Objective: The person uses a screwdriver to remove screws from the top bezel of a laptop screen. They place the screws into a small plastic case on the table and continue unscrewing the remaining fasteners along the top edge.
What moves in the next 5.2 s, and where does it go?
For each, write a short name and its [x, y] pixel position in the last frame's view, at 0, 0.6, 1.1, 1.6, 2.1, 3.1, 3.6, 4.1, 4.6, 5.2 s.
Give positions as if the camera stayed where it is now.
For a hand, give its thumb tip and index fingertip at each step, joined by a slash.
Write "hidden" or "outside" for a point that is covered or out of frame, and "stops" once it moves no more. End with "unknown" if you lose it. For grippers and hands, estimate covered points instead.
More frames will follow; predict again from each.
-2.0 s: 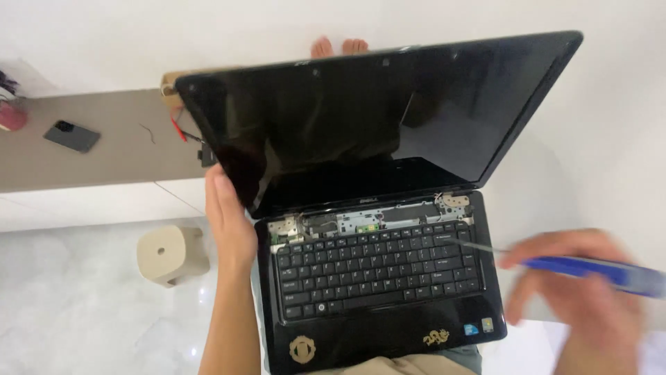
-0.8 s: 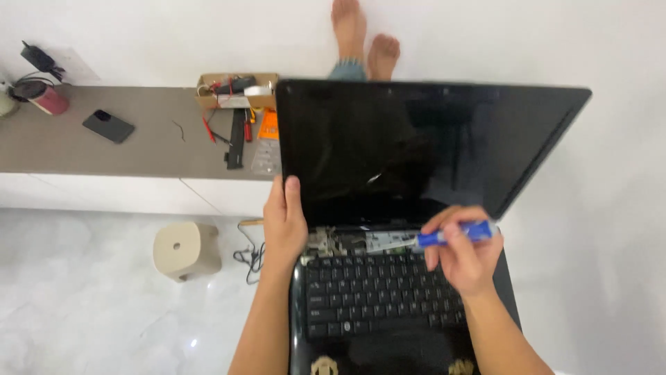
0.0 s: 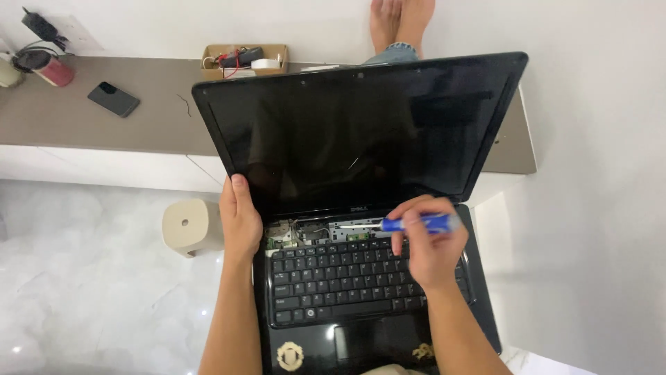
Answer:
blue-handled screwdriver: [400, 225] [366, 228] [361, 223] [343, 217] [338, 219] [333, 224] [326, 229] [323, 227] [327, 234] [329, 233]
left hand: [236, 179]/[250, 161] [249, 177]/[232, 164] [301, 208]/[308, 202] [328, 236]/[336, 235] [328, 238]/[334, 233] [329, 238]/[334, 239] [330, 237]/[323, 249] [329, 239]/[326, 248] [335, 241]/[327, 249] [333, 241]/[329, 244]
right hand: [410, 211]/[410, 218] [353, 218]/[358, 229] [339, 218]/[345, 228] [328, 222]/[326, 216] [329, 228]/[330, 206] [324, 237]/[321, 220] [315, 242]/[309, 204] [313, 237]/[308, 218] [327, 239]/[317, 227] [326, 244]/[310, 221]

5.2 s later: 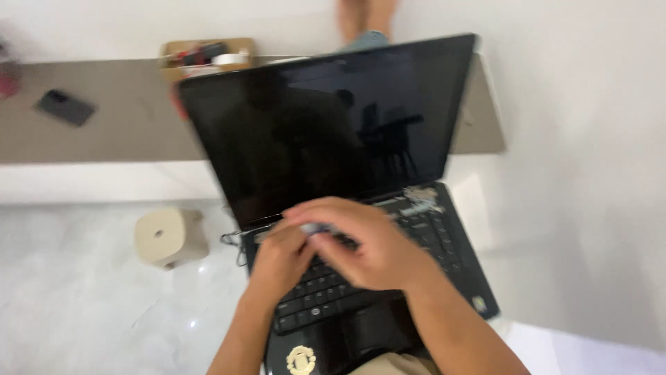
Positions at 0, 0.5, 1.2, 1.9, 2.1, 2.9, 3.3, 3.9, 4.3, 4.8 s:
blue-handled screwdriver: [314, 229] [325, 222] [321, 219] [325, 224] [321, 229] [312, 229] [320, 214] [378, 191] [379, 192] [517, 219]
left hand: [320, 236]/[316, 238] [322, 233]/[319, 245] [322, 230]/[320, 237] [323, 235]/[323, 242] [325, 237]/[319, 242] [325, 235]/[319, 237] [325, 237]/[325, 234] [334, 244]/[333, 226] [331, 235]/[334, 233] [292, 221]/[300, 229]
right hand: [312, 241]/[294, 219] [317, 231]/[305, 209] [312, 231]/[306, 200] [320, 237]/[313, 214] [318, 236]/[306, 225] [300, 240]/[295, 218] [308, 228]/[309, 209] [378, 190]/[375, 167] [387, 187]/[385, 172] [526, 188]/[519, 197]

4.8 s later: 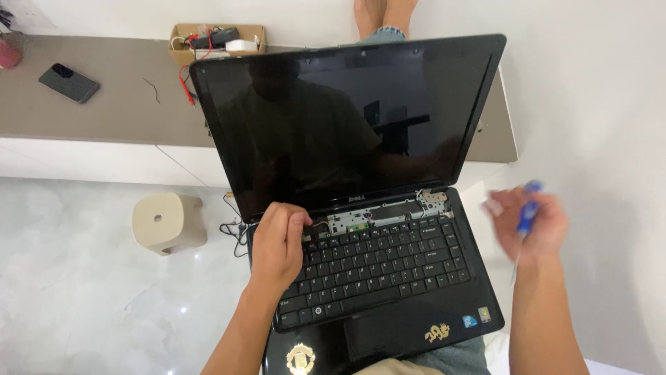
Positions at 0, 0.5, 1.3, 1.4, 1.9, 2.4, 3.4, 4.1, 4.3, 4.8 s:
black Dell laptop: [351, 200] [367, 198] [380, 190] [378, 191] [368, 193] [373, 195] stops
blue-handled screwdriver: [526, 224] [500, 261] [513, 257] [517, 256] [535, 229] [467, 206] [451, 209] [450, 212] [441, 209] [463, 207]
left hand: [298, 213]/[306, 221] [218, 161]/[241, 168] [212, 146]/[231, 145] [211, 155]/[235, 158] [215, 160]/[234, 171] [218, 148]/[236, 175] [224, 151]/[241, 175] stops
right hand: [538, 193]/[530, 203] [517, 235]/[512, 242] [537, 225]/[518, 233] [537, 228]/[518, 236] [588, 216]/[555, 209] [471, 191]/[464, 194] [464, 192]/[439, 211] [445, 187]/[436, 209] [445, 184]/[437, 200] [524, 176]/[459, 199]

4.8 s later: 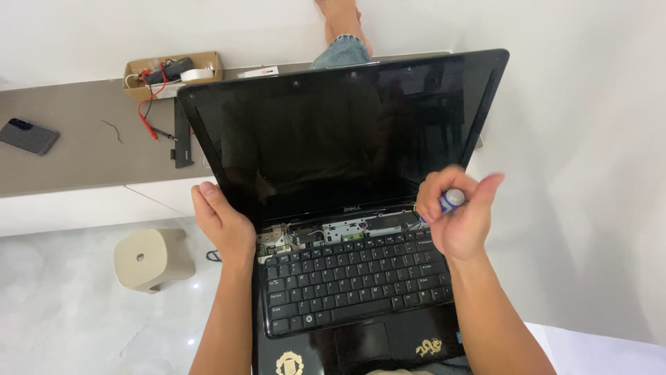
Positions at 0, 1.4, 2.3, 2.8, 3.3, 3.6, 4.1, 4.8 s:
blue-handled screwdriver: [440, 207] [428, 220] [439, 219] [437, 219] [436, 214] [439, 220] [432, 221] [428, 225]
right hand: [492, 170]/[436, 199] [435, 186]/[430, 169] [440, 212]/[443, 191] [434, 225]/[443, 204] [447, 221]/[440, 197] [427, 211]/[424, 198] [441, 231]/[436, 193] [436, 196]/[430, 196]

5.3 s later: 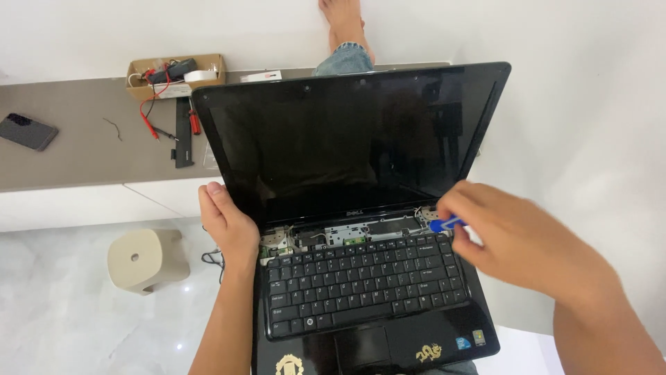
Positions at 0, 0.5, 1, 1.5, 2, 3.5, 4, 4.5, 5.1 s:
right hand: [463, 234]/[448, 223] [446, 223]/[423, 203] [438, 214]/[428, 181] [438, 212]/[430, 191] [442, 210]/[435, 176] [449, 206]/[447, 199] [436, 227]/[402, 194] [441, 212]/[428, 186] [429, 232]/[412, 207]

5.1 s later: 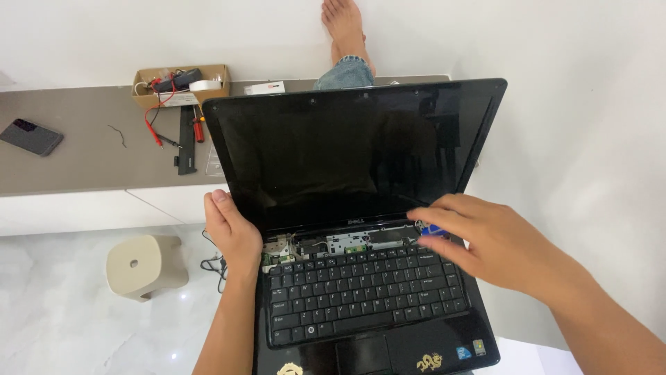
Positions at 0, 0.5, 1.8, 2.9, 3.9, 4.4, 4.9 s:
blue-handled screwdriver: [435, 230] [442, 232] [451, 231] [445, 229] [452, 229] [466, 255] [434, 243]
right hand: [429, 241]/[413, 216] [432, 238]/[422, 221] [492, 183]/[470, 198] [451, 235]/[448, 211] [432, 234]/[423, 236] [444, 241]/[435, 233] [438, 250]/[429, 241]

